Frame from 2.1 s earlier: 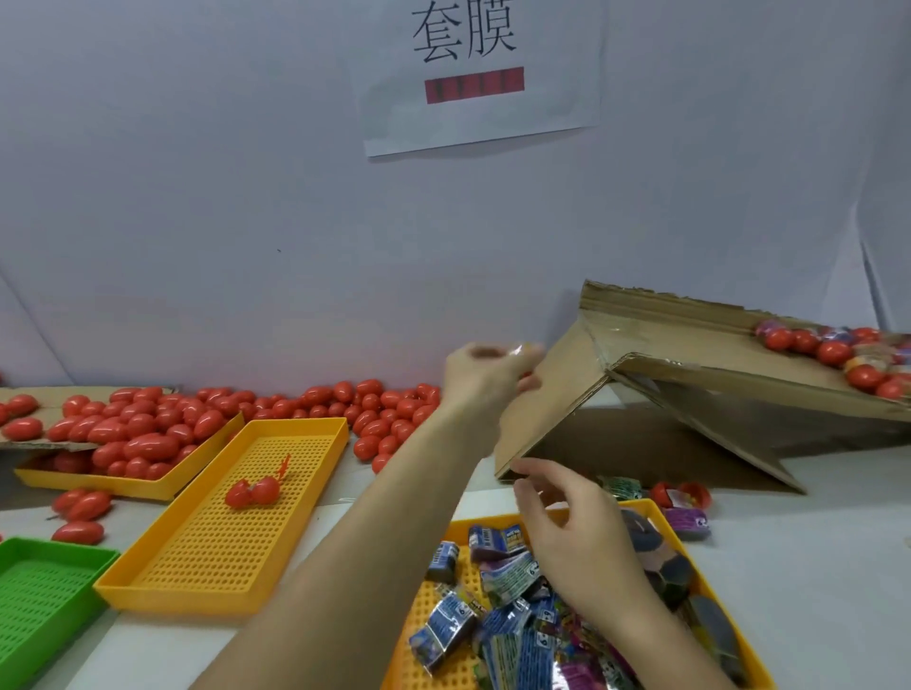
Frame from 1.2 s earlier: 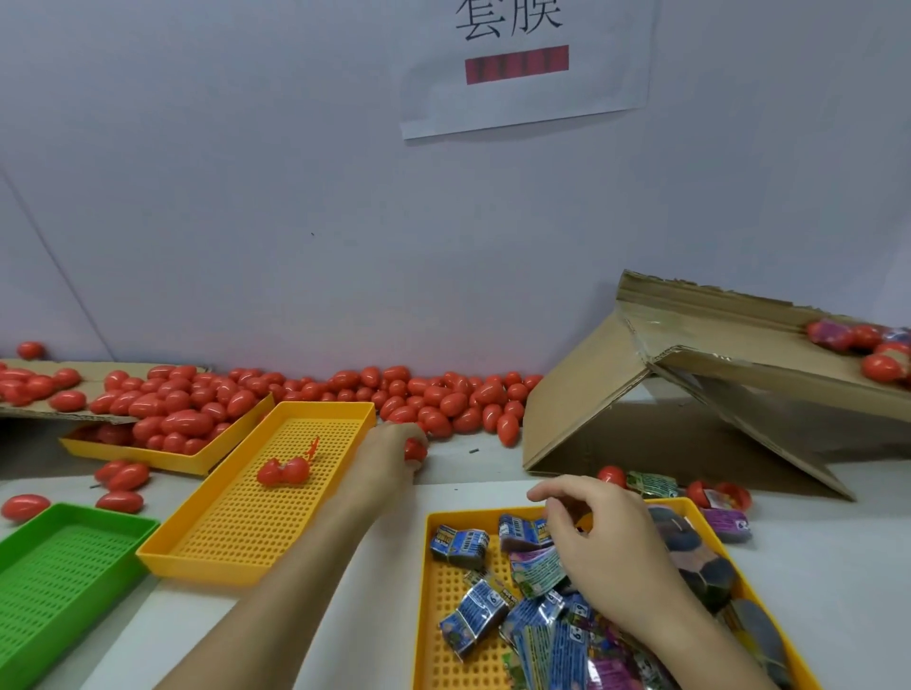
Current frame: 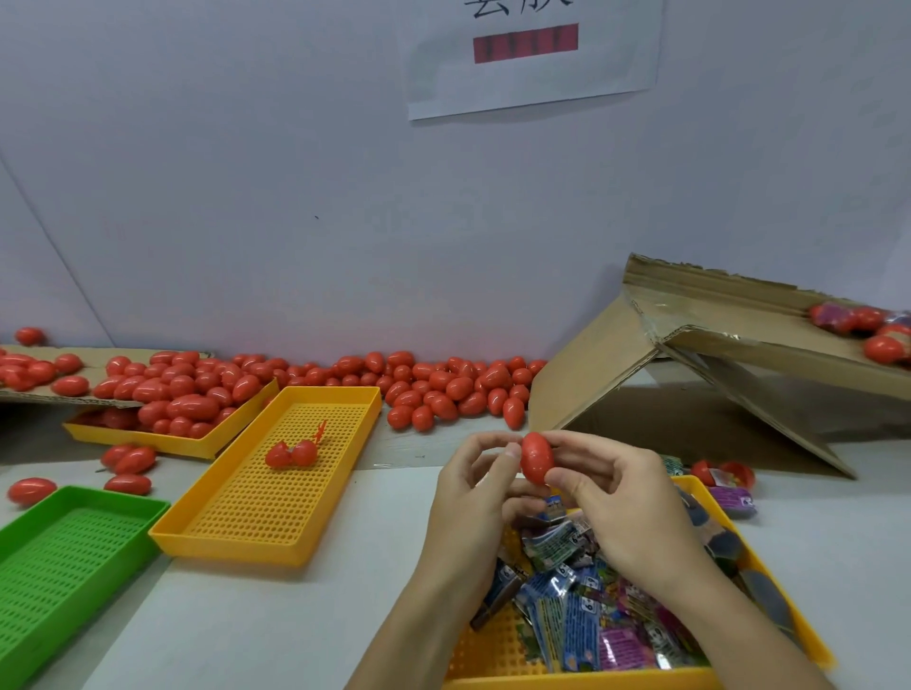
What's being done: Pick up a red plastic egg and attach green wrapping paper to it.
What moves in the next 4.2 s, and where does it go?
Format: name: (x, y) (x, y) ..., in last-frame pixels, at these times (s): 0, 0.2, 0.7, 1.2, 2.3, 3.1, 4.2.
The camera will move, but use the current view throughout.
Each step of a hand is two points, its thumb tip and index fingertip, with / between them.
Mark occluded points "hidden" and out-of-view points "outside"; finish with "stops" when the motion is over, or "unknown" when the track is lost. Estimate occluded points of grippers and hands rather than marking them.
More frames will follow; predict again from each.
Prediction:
red plastic egg: (537, 458) (535, 457) (510, 457) (492, 456) (489, 476) (480, 471) (480, 471)
green wrapper sleeve: hidden hidden hidden hidden (560, 460) (559, 490) (534, 450)
pink wrapper sleeve: hidden hidden hidden hidden (573, 472) (555, 515) (555, 515)
left hand: (519, 442)/(528, 440) (521, 447)/(527, 440) (506, 441)/(507, 440) (488, 441)/(489, 438) (485, 461)/(513, 452) (518, 450)/(515, 471) (538, 453)/(538, 475)
right hand: (545, 471)/(535, 434) (546, 469)/(534, 429) (545, 474)/(533, 459) (524, 552)/(541, 564) (581, 459)/(570, 456) (561, 489)/(559, 486) (553, 457)/(543, 443)

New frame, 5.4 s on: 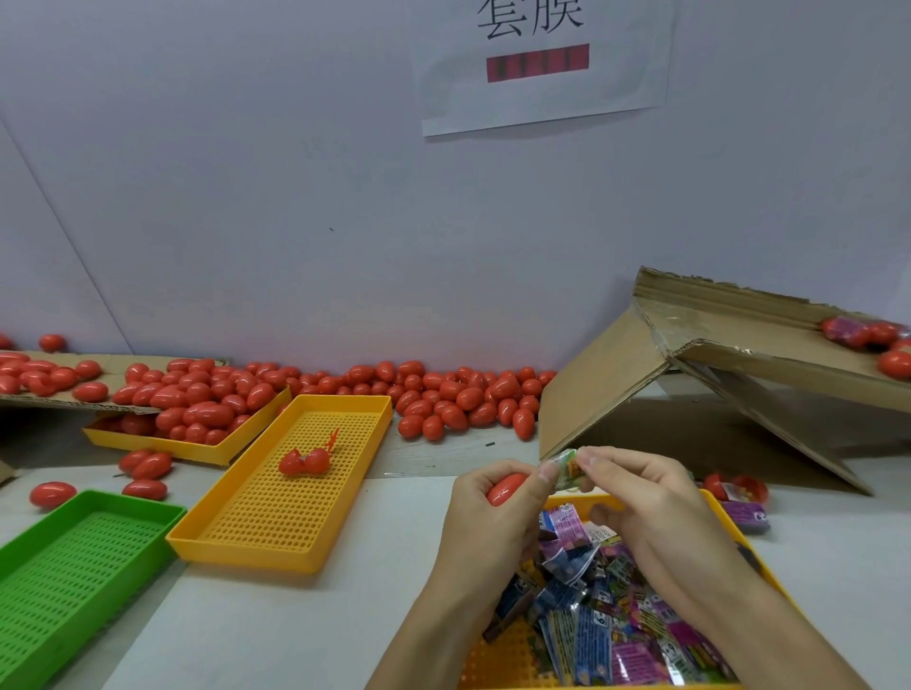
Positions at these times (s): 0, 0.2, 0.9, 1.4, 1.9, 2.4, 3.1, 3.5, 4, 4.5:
red plastic egg: (507, 489) (517, 493) (508, 490) (501, 486) (503, 489) (531, 469) (547, 474) (552, 478) stops
green wrapper sleeve: (565, 467) (570, 467) (565, 481) (562, 477) (563, 480) (590, 458) (571, 461) (569, 452) (569, 462) (571, 470)
left hand: (563, 469)/(561, 489) (572, 479)/(567, 496) (555, 466)/(558, 469) (553, 462)/(552, 465) (552, 469)/(553, 480) (545, 469)/(534, 445) (567, 481)/(549, 457) (571, 487)/(553, 461) stops
right hand: (583, 457)/(554, 463) (584, 453)/(572, 476) (575, 459)/(549, 467) (570, 457)/(550, 476) (570, 464)/(551, 476) (604, 439)/(588, 452) (579, 455)/(569, 451) (572, 470)/(583, 441) (575, 485)/(581, 420) (577, 481)/(578, 419)

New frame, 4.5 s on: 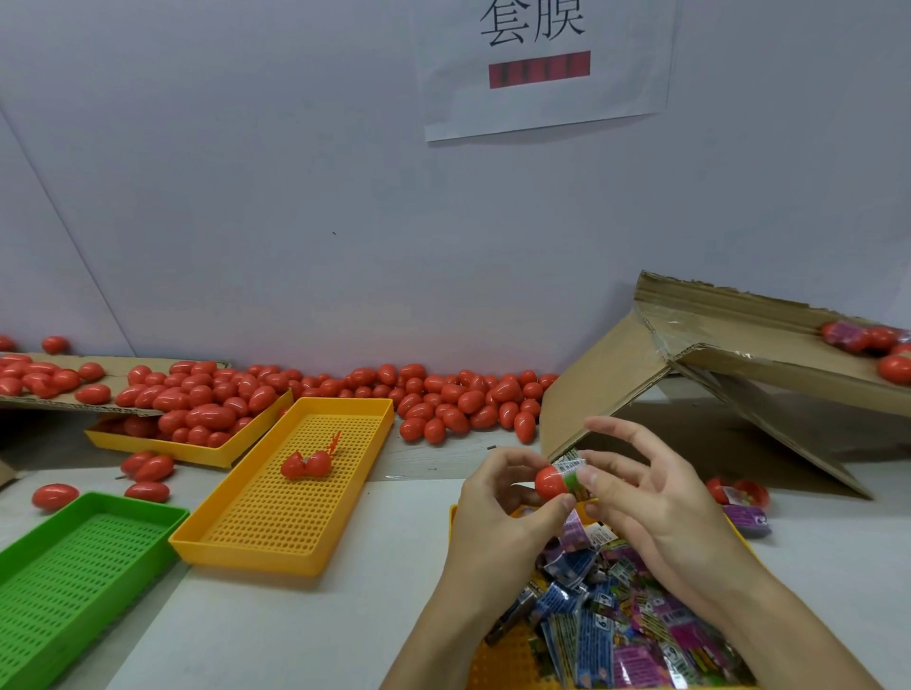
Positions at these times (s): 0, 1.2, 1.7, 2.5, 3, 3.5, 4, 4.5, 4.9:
green wrapper sleeve: (572, 474) (569, 475) (556, 466) (547, 472) (549, 471) (558, 478) (558, 473) (556, 477) (563, 459)
left hand: (577, 495)/(557, 467) (557, 466)/(566, 466) (543, 456)/(554, 453) (570, 472)/(574, 499) (574, 467)/(577, 518) (546, 459)/(576, 475) (541, 454)/(573, 484) (534, 454)/(575, 477) (552, 455)/(558, 456)
right hand: (578, 485)/(580, 423) (571, 485)/(575, 430) (534, 500)/(553, 462) (549, 505)/(545, 456) (550, 518)/(542, 467) (535, 509)/(539, 454) (539, 504)/(538, 449) (534, 516)/(546, 456) (544, 501)/(548, 434)

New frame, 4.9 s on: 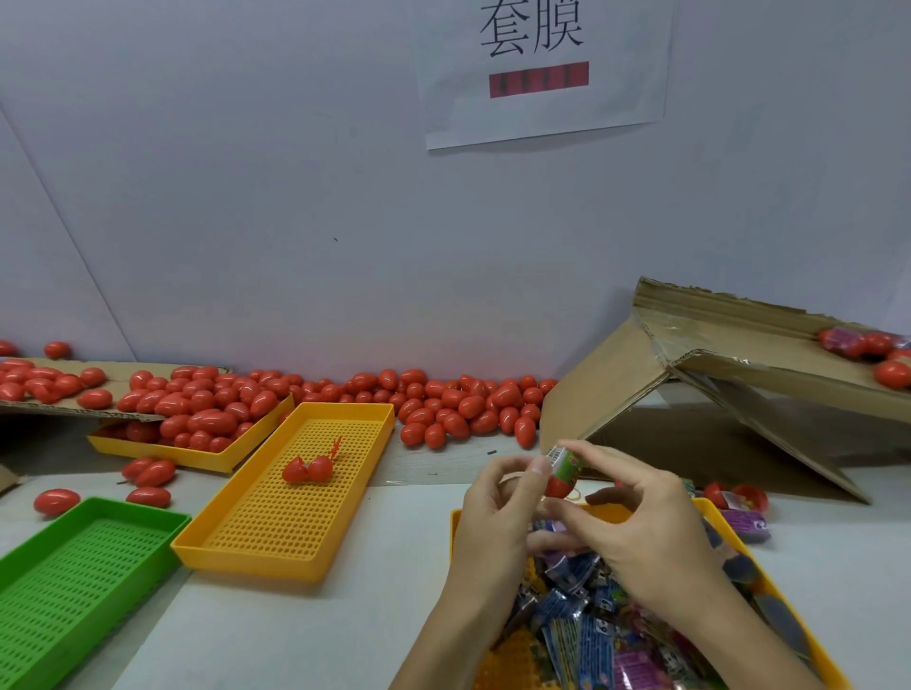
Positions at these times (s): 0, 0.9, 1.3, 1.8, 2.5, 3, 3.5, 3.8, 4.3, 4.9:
red plastic egg: (561, 475) (553, 478) (554, 478) (556, 482) (559, 480) (557, 483) (556, 481) (545, 489) (558, 470) (554, 480)
green wrapper sleeve: (564, 464) (547, 477) (554, 484) (557, 482) (559, 480) (557, 485) (556, 482) (546, 492) (558, 477) (555, 476)
left hand: (553, 461)/(558, 461) (564, 472)/(579, 486) (551, 463)/(582, 479) (537, 457)/(580, 495) (540, 463)/(574, 474) (542, 467)/(565, 468) (541, 459)/(565, 458) (537, 459)/(572, 477) (562, 467)/(580, 487) (538, 461)/(569, 478)
right hand: (544, 506)/(548, 440) (543, 512)/(545, 457) (539, 518)/(536, 455) (535, 514)/(546, 467) (536, 509)/(547, 467) (541, 517)/(546, 463) (539, 512)/(543, 457) (536, 520)/(531, 454) (547, 509)/(545, 444) (551, 516)/(545, 443)

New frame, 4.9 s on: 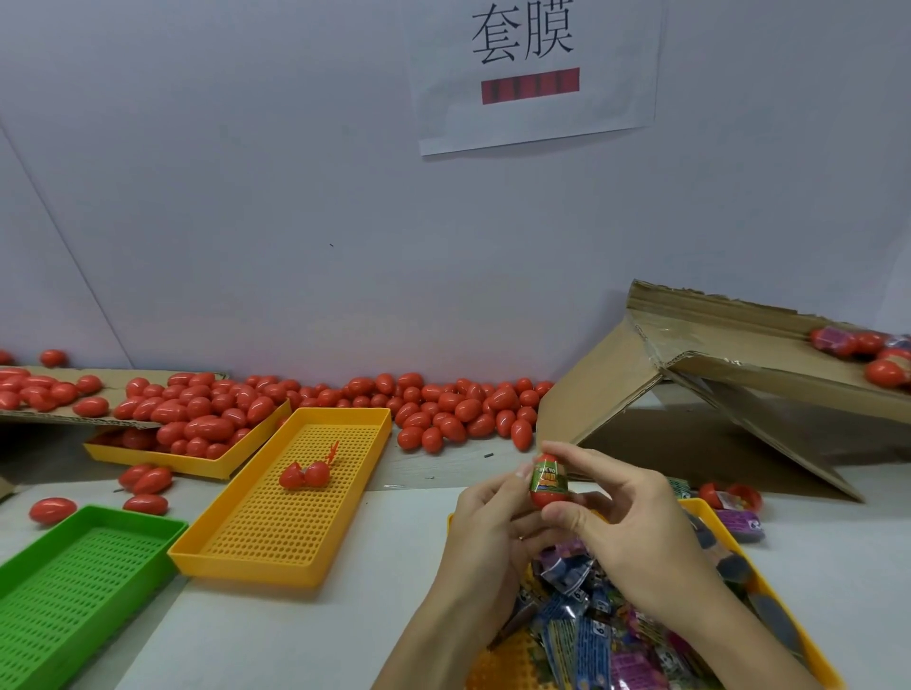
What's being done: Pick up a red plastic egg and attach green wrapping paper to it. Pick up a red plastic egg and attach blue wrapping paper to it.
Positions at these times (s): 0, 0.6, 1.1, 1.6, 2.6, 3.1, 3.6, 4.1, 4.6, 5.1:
red plastic egg: (549, 482) (543, 483) (554, 469) (558, 473) (493, 430) (845, 354) stops
green wrapper sleeve: (549, 478) (543, 478) (554, 468) (558, 475) (494, 429) (852, 356) stops
red plastic egg: (628, 477) (628, 477) (628, 477) (628, 477) (628, 477) (628, 477) (628, 477) (628, 477) (627, 486) (618, 460)
left hand: (533, 463)/(564, 480) (531, 471)/(574, 489) (540, 459)/(553, 464) (558, 465)/(571, 470) (523, 419)/(500, 414) (667, 303)/(645, 310) (489, 494)/(502, 509) (483, 510)/(497, 521) (439, 517)/(459, 519) (465, 501)/(476, 509)
right hand: (546, 518)/(540, 445) (542, 511)/(536, 448) (553, 492)/(538, 432) (537, 495)/(547, 447) (559, 472)/(567, 431) (570, 479)/(571, 445) (556, 519)/(549, 524) (626, 459)/(598, 449) (614, 495)/(592, 473) (624, 442)/(590, 449)

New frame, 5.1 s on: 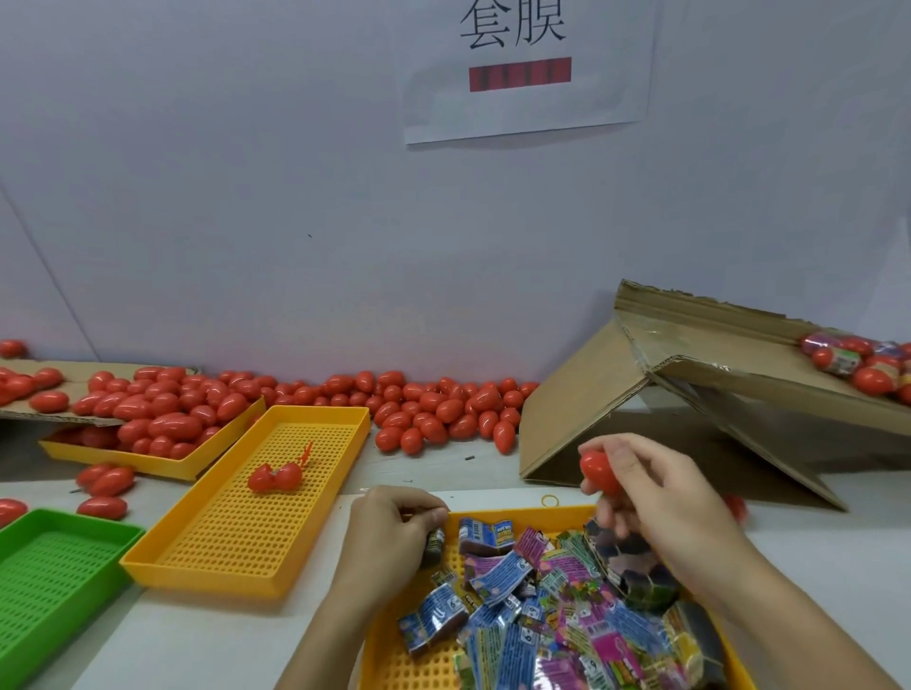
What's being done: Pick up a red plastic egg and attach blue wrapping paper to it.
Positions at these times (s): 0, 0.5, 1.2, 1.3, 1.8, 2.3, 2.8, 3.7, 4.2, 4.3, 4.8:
red plastic egg: (601, 471) (546, 533) (535, 506) (534, 507) (491, 499) (468, 502) (476, 502) (478, 507) (503, 531) stops
blue wrapper sleeve: hidden hidden hidden hidden hidden hidden hidden (580, 504) (566, 500) (562, 501) (556, 511)
left hand: (442, 508)/(453, 517) (487, 486)/(490, 498) (546, 519)/(533, 488) (545, 507)/(532, 492) (520, 482)/(510, 483) (466, 474)/(487, 467) (472, 482)/(495, 474) (480, 485)/(499, 482) (576, 535)/(562, 519) (549, 516)/(550, 518) (565, 526)/(562, 519)
right hand: (608, 450)/(573, 456) (522, 552)/(534, 513) (538, 530)/(537, 495) (536, 534)/(535, 499) (546, 528)/(535, 507) (531, 569)/(508, 542) (541, 576)/(520, 571) (584, 495)/(578, 483) (570, 500)/(560, 494) (566, 508)/(554, 500) (558, 511)/(543, 508)

